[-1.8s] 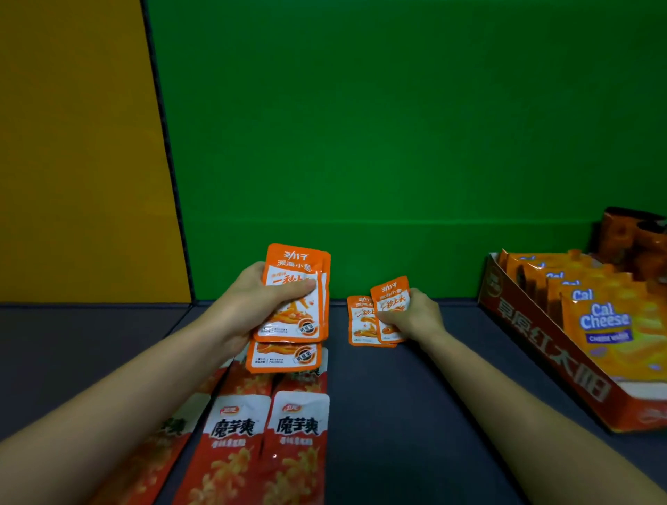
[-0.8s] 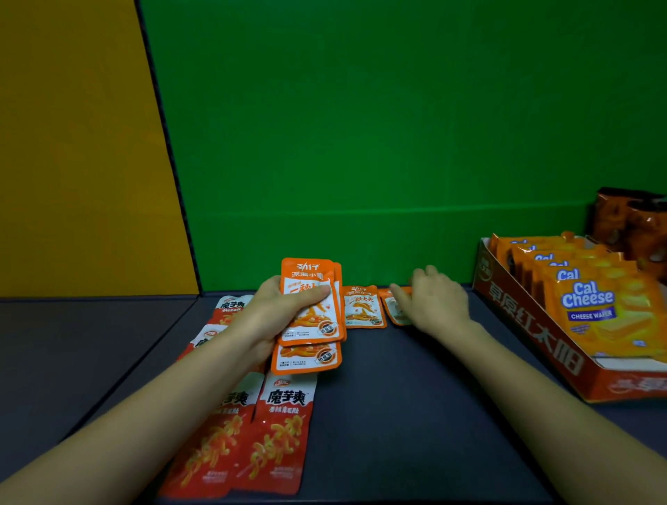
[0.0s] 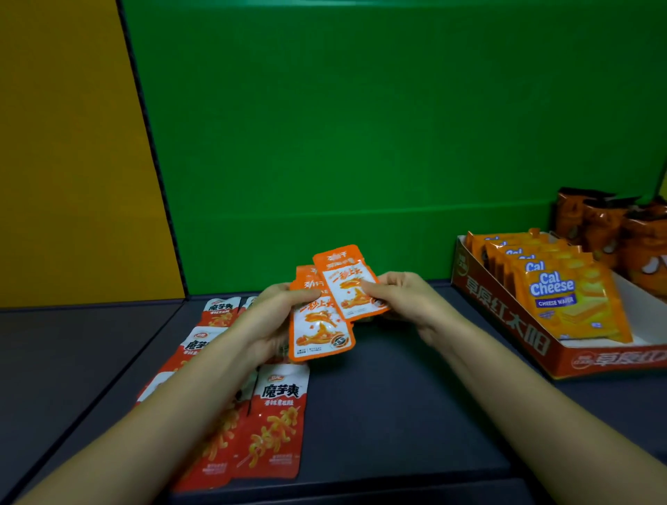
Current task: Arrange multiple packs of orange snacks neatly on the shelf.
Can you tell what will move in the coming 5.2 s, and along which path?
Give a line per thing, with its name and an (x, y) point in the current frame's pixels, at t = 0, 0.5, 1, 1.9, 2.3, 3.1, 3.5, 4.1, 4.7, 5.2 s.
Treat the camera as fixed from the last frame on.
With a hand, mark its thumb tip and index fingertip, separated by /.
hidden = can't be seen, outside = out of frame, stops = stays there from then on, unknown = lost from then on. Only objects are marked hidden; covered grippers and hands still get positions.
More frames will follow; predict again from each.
orange snack packet: (349, 282) (434, 294) (430, 302) stops
orange snack packet: (318, 323) (305, 313) (310, 319) (416, 343) (411, 348) (395, 350) stops
orange snack packet: (305, 273) (308, 270) (312, 275) (345, 339) (353, 350) (355, 344) stops
left hand: (323, 297)/(328, 297) (314, 292)/(312, 297) (320, 298)/(320, 302) (346, 314)/(338, 317) (356, 323)/(330, 338) (267, 313)/(256, 309) outside outside outside outside
right hand: (357, 284)/(367, 291) (443, 288)/(450, 294) (448, 287)/(462, 282) (407, 314)/(437, 329) (411, 318)/(443, 333) (339, 323)/(340, 324) (76, 399)/(86, 387) outside outside outside

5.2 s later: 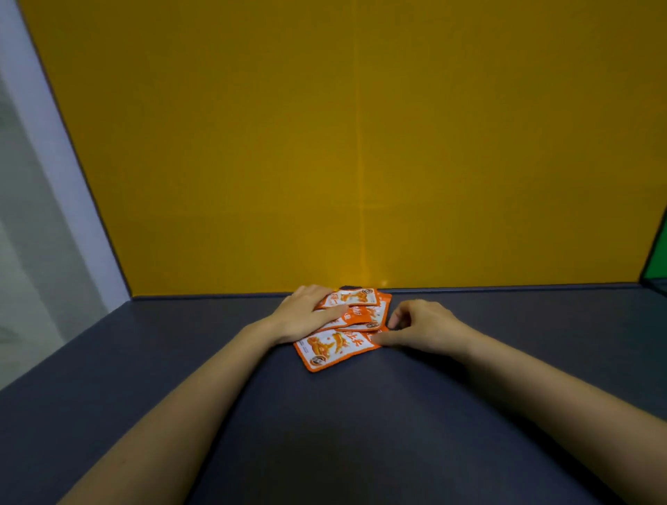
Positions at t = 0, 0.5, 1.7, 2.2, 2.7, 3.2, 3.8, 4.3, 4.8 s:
orange snack packet: (336, 346) (353, 350) (445, 336) (451, 337) (467, 332) outside outside outside outside
orange snack packet: (349, 298) (347, 300) (378, 302) (370, 305) (354, 286) (612, 312) outside outside outside
orange snack packet: (351, 317) (362, 315) (348, 343) (332, 343) (331, 330) (575, 379) outside outside outside
orange snack packet: (379, 311) (381, 309) hidden (355, 348) (366, 330) outside outside outside outside
left hand: (347, 305)/(335, 286) (350, 312)/(337, 291) (394, 320)/(356, 292) (374, 325)/(342, 304) (363, 305)/(355, 298) (632, 336)/(605, 321) outside outside outside
right hand: (367, 335)/(389, 329) (361, 338)/(387, 313) (416, 335)/(446, 318) (425, 334)/(455, 313) (449, 317)/(467, 313) outside outside outside outside

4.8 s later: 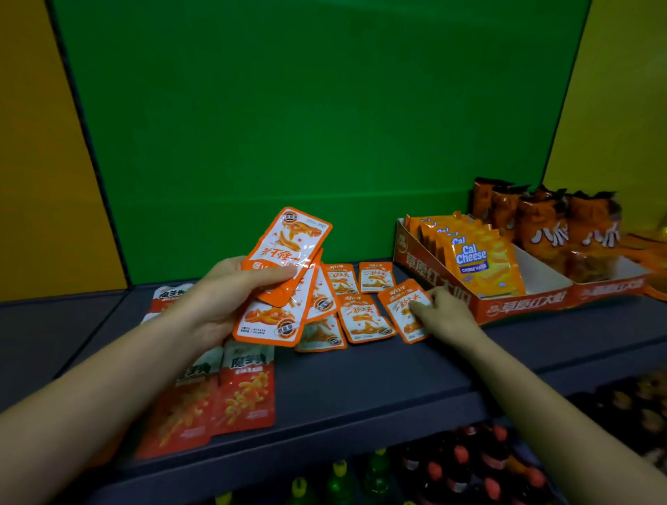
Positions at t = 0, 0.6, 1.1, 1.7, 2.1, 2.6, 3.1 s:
orange snack packet: (410, 310) (424, 316) stops
orange snack packet: (287, 253) (360, 304) (388, 334) (454, 344) (436, 357) (472, 364) (472, 364)
orange snack packet: (274, 312) (345, 365) (355, 396) (323, 360) (321, 366) (332, 369) (331, 368)
orange snack packet: (321, 295) (386, 343) (401, 381) (367, 350) (368, 357) (380, 363) (383, 363)
left hand: (299, 275)/(300, 272) (369, 320)/(357, 317) (379, 354)/(367, 342) (346, 348)/(331, 335) (343, 350)/(324, 338) (351, 356)/(340, 338) (341, 346)/(305, 315)
right hand: (411, 299)/(421, 299) (396, 258)/(388, 238) (371, 314)/(372, 306) (464, 322)/(457, 313) (447, 329)/(457, 313) (371, 343)/(404, 368) (402, 337)/(423, 366)

